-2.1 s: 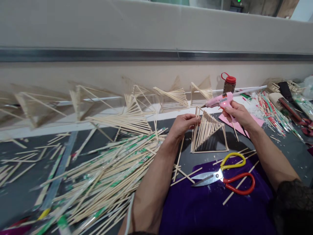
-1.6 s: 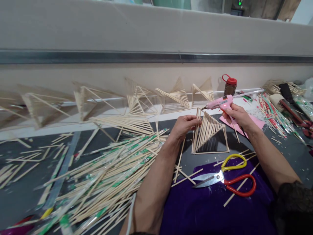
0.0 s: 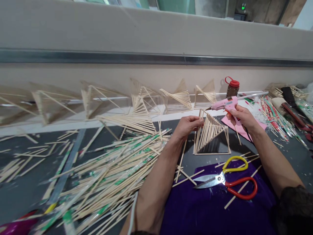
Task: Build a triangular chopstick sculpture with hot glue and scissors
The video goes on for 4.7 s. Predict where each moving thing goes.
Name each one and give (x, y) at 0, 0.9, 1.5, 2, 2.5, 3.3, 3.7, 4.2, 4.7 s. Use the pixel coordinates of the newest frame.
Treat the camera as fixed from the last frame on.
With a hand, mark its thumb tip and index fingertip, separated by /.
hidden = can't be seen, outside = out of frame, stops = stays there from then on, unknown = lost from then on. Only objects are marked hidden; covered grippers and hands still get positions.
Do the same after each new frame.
pink hot glue gun: (228, 104) (227, 105) (239, 103) (247, 119) hidden hidden hidden hidden hidden
right hand: (228, 110)/(229, 113) (226, 113)/(227, 116) (239, 108)/(239, 111) (248, 121)/(253, 128) (210, 108)/(207, 109) (202, 110)/(203, 112) (202, 110)/(203, 112) (205, 107)/(204, 111) (220, 109)/(224, 114)

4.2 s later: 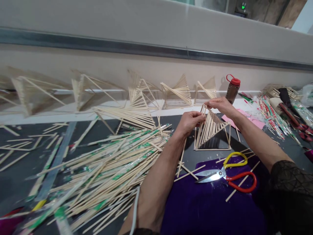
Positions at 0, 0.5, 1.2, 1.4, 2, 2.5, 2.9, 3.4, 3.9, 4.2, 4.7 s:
wooden chopstick: (237, 132) (237, 132) (237, 132) (237, 132) (237, 132) (237, 132) (239, 131) (243, 141) (233, 119) stops
left hand: (208, 116)/(205, 118) (208, 117)/(206, 119) (198, 109)/(196, 113) (199, 114)/(198, 115) (198, 133)/(196, 129) unknown
right hand: (207, 103)/(206, 107) (221, 106)/(225, 111) (247, 121)/(246, 123) (260, 126)/(261, 125) (258, 133)/(259, 142) (248, 132)/(251, 138) (239, 132)/(241, 133) (243, 144)/(244, 146) (245, 143)/(240, 151) (243, 136)/(244, 143) (246, 132)/(248, 136)

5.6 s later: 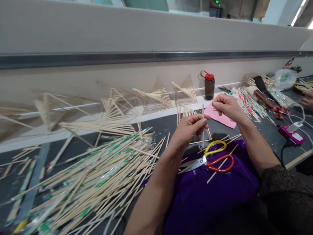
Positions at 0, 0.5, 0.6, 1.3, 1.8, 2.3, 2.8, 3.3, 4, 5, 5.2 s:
wooden chopstick: (203, 125) (214, 119) (220, 109) (219, 107) (198, 112) (175, 103) (180, 102) (172, 103) (167, 102) (180, 108) (182, 110)
left hand: (210, 120)/(211, 119) (217, 125)/(217, 130) (217, 126)/(219, 131) (210, 123)/(210, 132) (209, 118)/(208, 123) (191, 106)/(191, 112) (195, 107)/(195, 111) (186, 105)/(190, 104) (187, 104)/(188, 104) (198, 113)/(199, 111) (200, 114)/(201, 112)
right hand: (212, 104)/(216, 109) (218, 96)/(218, 99) (228, 87)/(227, 91) (234, 82)/(232, 90) (210, 97)/(207, 101) (195, 120)/(194, 123) (197, 121)/(200, 125) (216, 104)/(219, 112) (196, 121)/(198, 125) (204, 119)/(202, 125) (205, 118)/(203, 123)

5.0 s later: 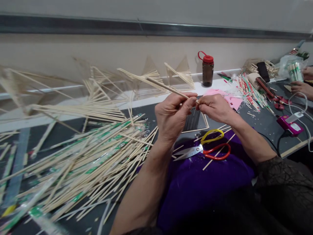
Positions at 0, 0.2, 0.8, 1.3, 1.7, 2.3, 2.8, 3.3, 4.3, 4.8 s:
wooden chopstick: (172, 90) (174, 92) (145, 72) (218, 95) (209, 95) (180, 85) (210, 96) (217, 100) (184, 94) (176, 104)
left hand: (193, 98)/(195, 96) (196, 98)/(197, 96) (170, 84)/(176, 93) (218, 111)/(215, 123) (203, 107)/(206, 115) (189, 95)/(193, 106) (210, 112)/(214, 120) (215, 116)/(217, 124) (171, 111)/(173, 109) (174, 112)/(176, 113)
right hand: (201, 106)/(198, 113) (202, 105)/(199, 110) (217, 89)/(211, 88) (222, 75)/(220, 72) (222, 68)/(225, 75) (221, 96)/(221, 98) (217, 93)/(223, 99) (218, 89)/(216, 90) (184, 69)/(189, 71) (173, 79)/(178, 79)

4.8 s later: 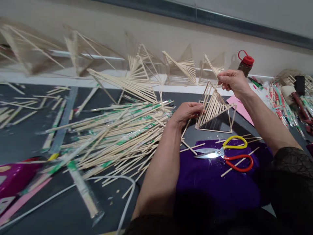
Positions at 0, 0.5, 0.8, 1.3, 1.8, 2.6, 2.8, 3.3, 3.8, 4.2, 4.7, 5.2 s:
pink hot glue gun: (252, 105) (252, 105) (252, 105) (252, 105) (252, 105) (252, 105) (252, 105) (252, 105) (252, 105) (249, 106) (255, 99) (240, 68)
left hand: (206, 108)/(206, 109) (206, 112)/(203, 113) (206, 114)/(202, 114) stops
right hand: (215, 75)/(218, 76) (215, 80)/(217, 81) (214, 82)/(214, 82) (212, 84)/(212, 86) (213, 83)/(212, 87) (228, 81)/(226, 86) (241, 87)/(238, 91) (237, 122)/(233, 108) (272, 112)/(272, 115) (253, 111)/(256, 111) (257, 107)/(256, 109) (234, 86)/(237, 82)

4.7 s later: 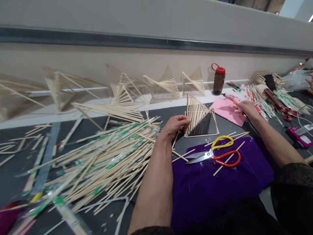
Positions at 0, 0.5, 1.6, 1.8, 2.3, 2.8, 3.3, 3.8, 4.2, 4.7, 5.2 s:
pink hot glue gun: (234, 100) (212, 77) (200, 78) (200, 77) (204, 74) (210, 62) (223, 62) (224, 79) (216, 88) (214, 91) (213, 92)
wooden chopstick: (190, 113) (190, 113) (192, 110) (192, 110) (194, 108) (196, 104) (186, 97) (178, 106) (180, 108) stops
left hand: (192, 123)/(188, 122) (192, 123)/(188, 123) (191, 121)/(190, 120) (191, 121)/(189, 120) (191, 123)/(189, 122) (187, 103)/(186, 100) (190, 103)/(190, 103) (181, 108)/(181, 108) (183, 109)/(183, 110) stops
right hand: (237, 106)/(237, 108) (210, 93)/(211, 89) (197, 93)/(200, 88) (197, 92)/(200, 88) (201, 90)/(204, 86) (202, 84)/(205, 79) (212, 85)/(214, 77) (219, 86)/(219, 89) (213, 94)/(213, 97) (210, 92)/(212, 99) (209, 95)/(212, 102)

